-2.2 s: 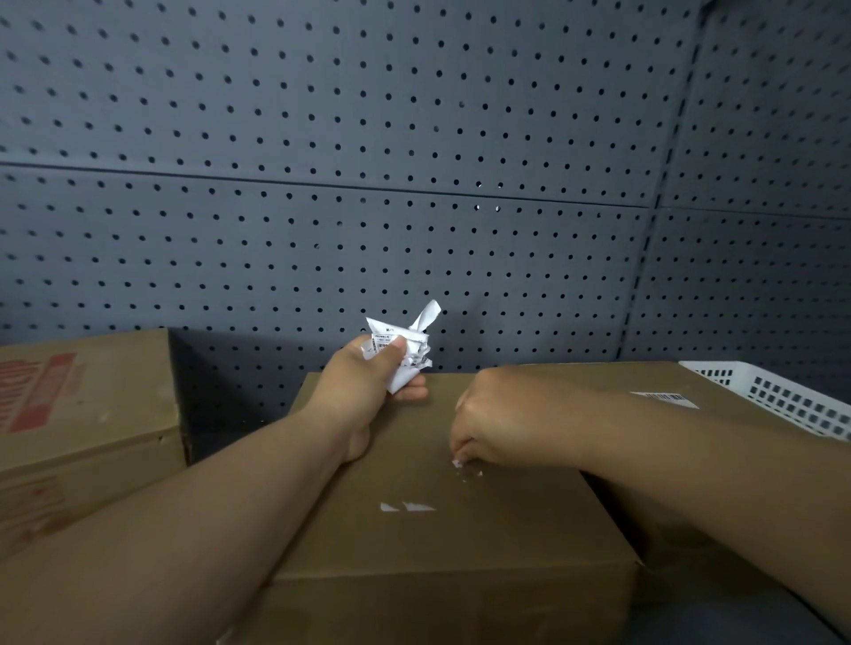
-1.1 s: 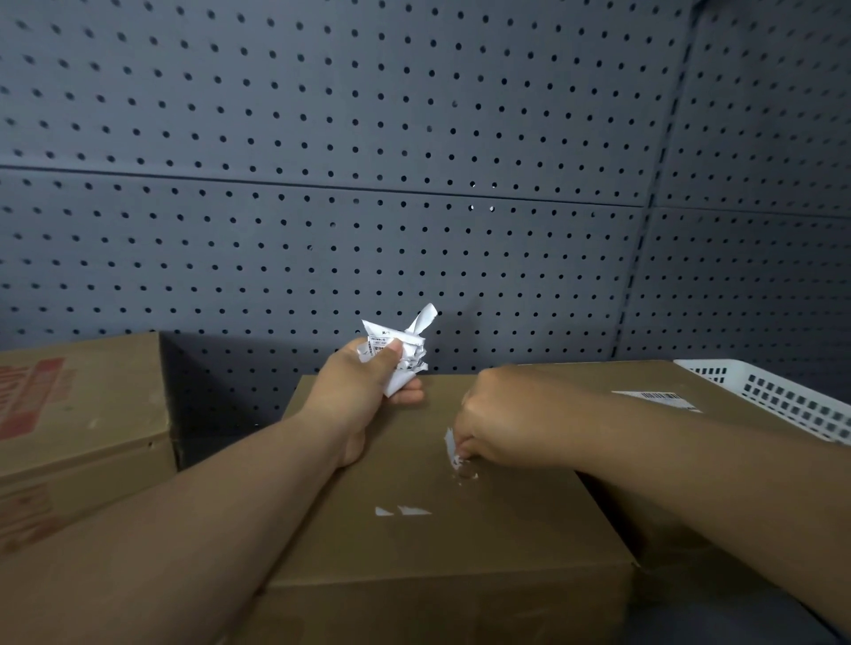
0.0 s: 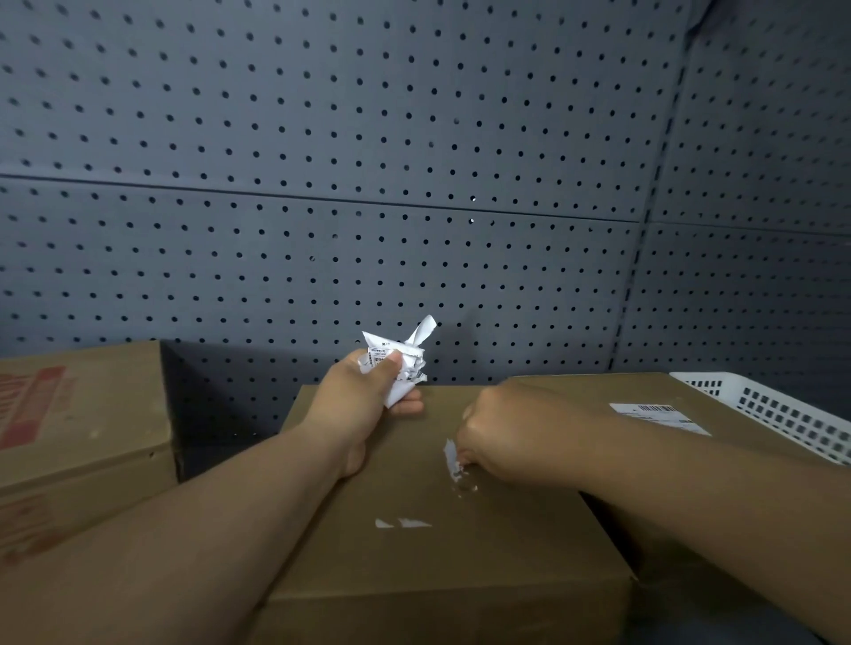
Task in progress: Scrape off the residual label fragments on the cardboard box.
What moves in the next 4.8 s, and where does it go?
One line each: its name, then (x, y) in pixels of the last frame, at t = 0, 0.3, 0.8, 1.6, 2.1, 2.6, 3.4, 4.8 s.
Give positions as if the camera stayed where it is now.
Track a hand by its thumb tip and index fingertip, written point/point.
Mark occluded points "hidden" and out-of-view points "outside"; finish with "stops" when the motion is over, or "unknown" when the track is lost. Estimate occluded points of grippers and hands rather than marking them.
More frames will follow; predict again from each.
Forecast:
right hand: (466, 438)/(476, 451) (449, 441)/(453, 444) (441, 444)/(452, 441) (449, 438)/(455, 438) (448, 436)/(463, 436) (448, 443)/(475, 438) stops

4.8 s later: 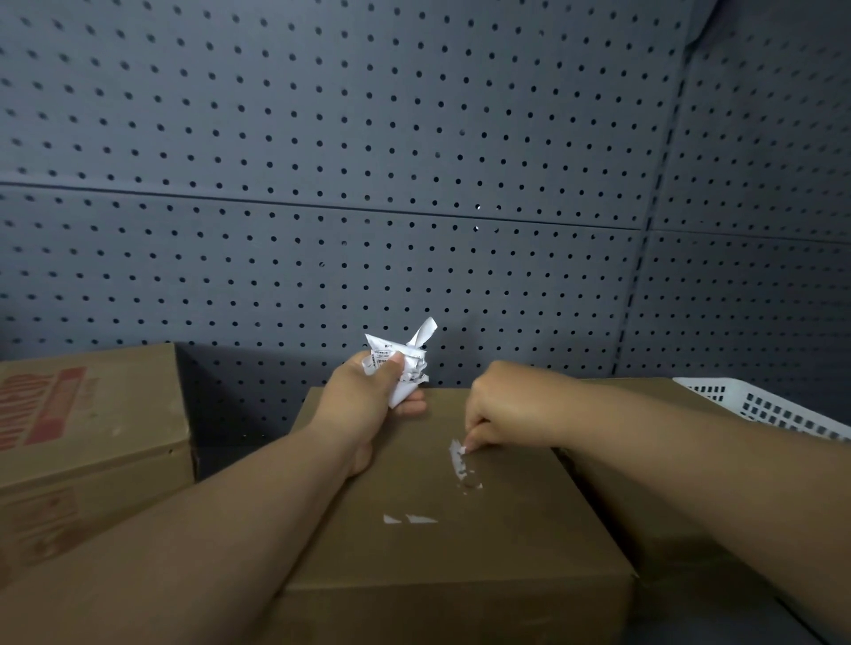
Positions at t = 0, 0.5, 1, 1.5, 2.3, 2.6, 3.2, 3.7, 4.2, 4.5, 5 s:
right hand: (457, 441)/(483, 438) (450, 432)/(477, 430) (450, 435)/(479, 431) (449, 436)/(475, 433) (452, 421)/(484, 423) (449, 435)/(477, 433) (462, 421)/(486, 428) (454, 433)/(482, 429) (449, 434)/(471, 430) (451, 422)/(467, 420) (446, 433)/(476, 431)

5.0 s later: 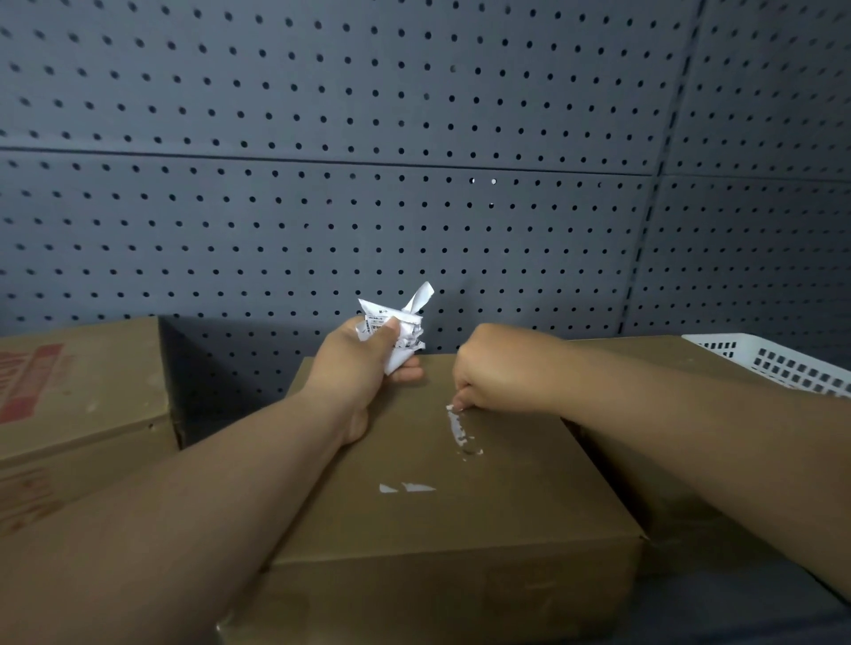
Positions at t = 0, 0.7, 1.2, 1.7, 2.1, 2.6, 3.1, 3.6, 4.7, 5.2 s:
left hand: (393, 317)/(404, 325) (392, 317)/(403, 325) (401, 318)/(412, 331) (432, 314)/(438, 326) (412, 315)/(419, 334) (413, 318)/(415, 335) stops
right hand: (444, 399)/(476, 395) (440, 402)/(433, 405) (455, 371)/(456, 381) (423, 329)/(431, 337) (410, 331)/(408, 342) (432, 372)/(463, 402) (441, 369)/(456, 411) (442, 373)/(455, 414) (450, 374)/(453, 412) (435, 382)/(462, 398)

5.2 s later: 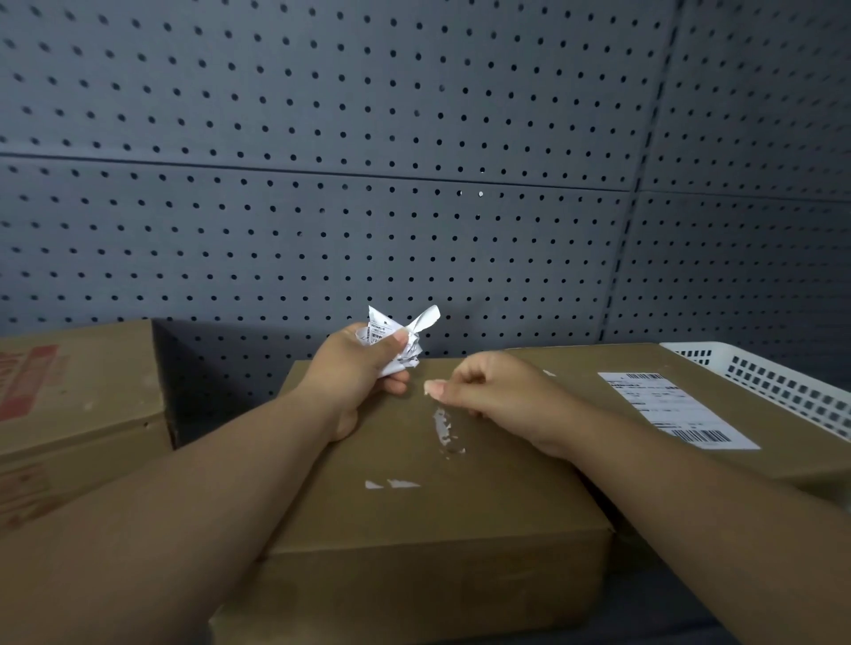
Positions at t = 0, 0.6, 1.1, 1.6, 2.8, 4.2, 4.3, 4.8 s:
right hand: (421, 384)/(447, 400) (434, 421)/(430, 418) (440, 415)/(431, 420) (431, 411)/(444, 416) (393, 472)/(387, 469) (385, 475)/(393, 479) (387, 472)/(393, 478) (363, 466)/(359, 458)

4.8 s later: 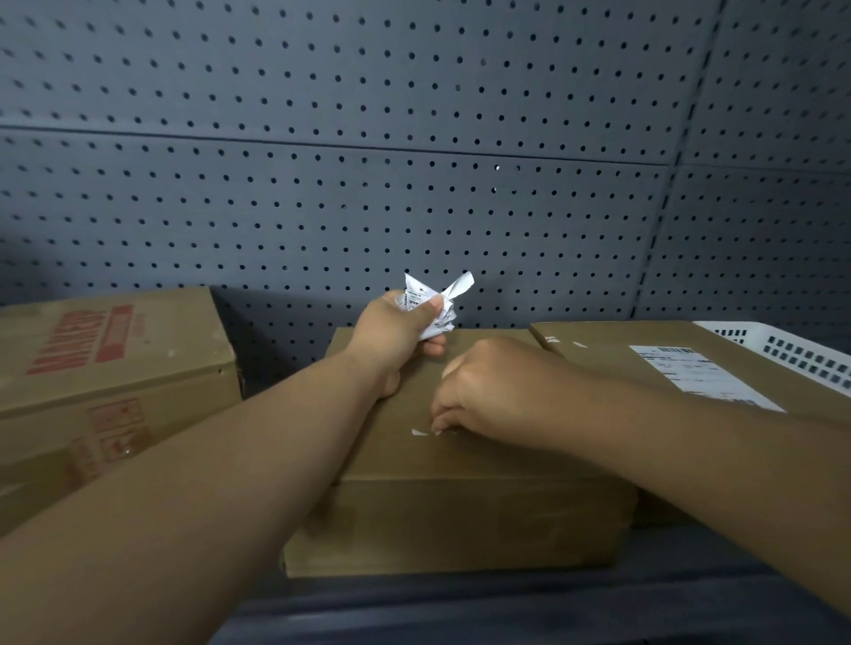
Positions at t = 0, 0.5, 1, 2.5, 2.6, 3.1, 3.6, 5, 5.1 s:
right hand: (411, 413)/(404, 410) (412, 411)/(413, 410) (410, 405)/(411, 407) (400, 412)/(395, 408) (393, 411)/(386, 409) (406, 356)/(406, 364) (476, 289)/(454, 292) (447, 292)/(465, 319) (447, 291)/(473, 319)

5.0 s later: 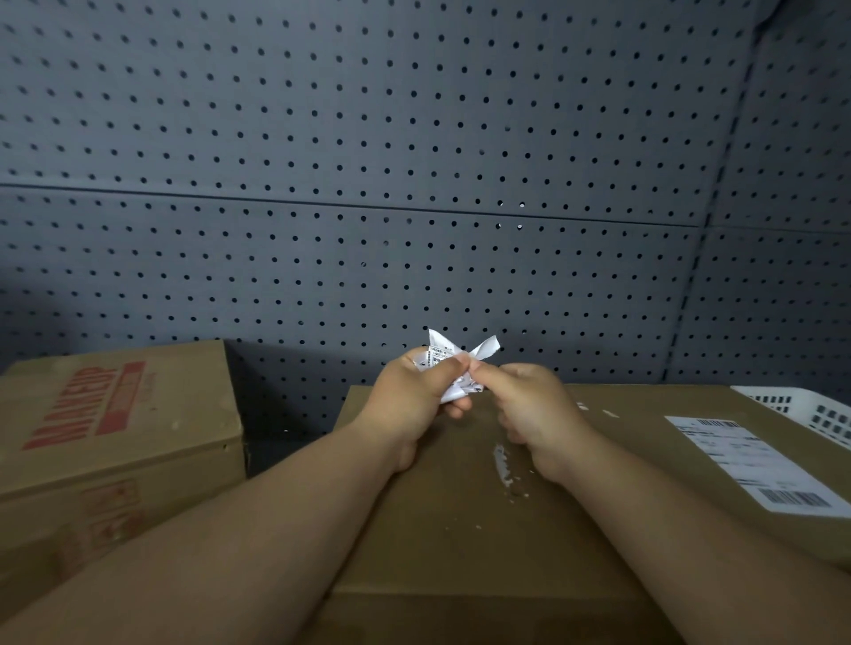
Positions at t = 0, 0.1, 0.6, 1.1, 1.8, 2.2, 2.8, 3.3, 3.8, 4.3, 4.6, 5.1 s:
crumpled white label paper: (455, 366) (456, 366) (445, 359) (449, 363) (449, 363) (447, 362) (449, 363) (448, 362) (449, 363) (449, 362) (471, 335) (685, 315)
left hand: (466, 353)/(469, 365) (467, 354)/(469, 366) (454, 346)/(455, 360) (460, 351)/(455, 365) (457, 351)/(454, 366) (456, 352)/(455, 367) (458, 351)/(454, 367) (457, 351)/(454, 369) (458, 353)/(456, 368) (458, 352)/(456, 369) (480, 322)/(485, 343) (695, 297)/(701, 317)
right hand: (468, 357)/(488, 388) (468, 356)/(496, 389) (470, 486)/(467, 474) (451, 501)/(458, 494) (448, 503)/(457, 495) (454, 511)/(468, 499) (440, 497)/(455, 489) (430, 499)/(444, 493) (421, 503)/(435, 499) (434, 482)/(446, 481) (493, 398)/(489, 387) (848, 359)/(834, 321)

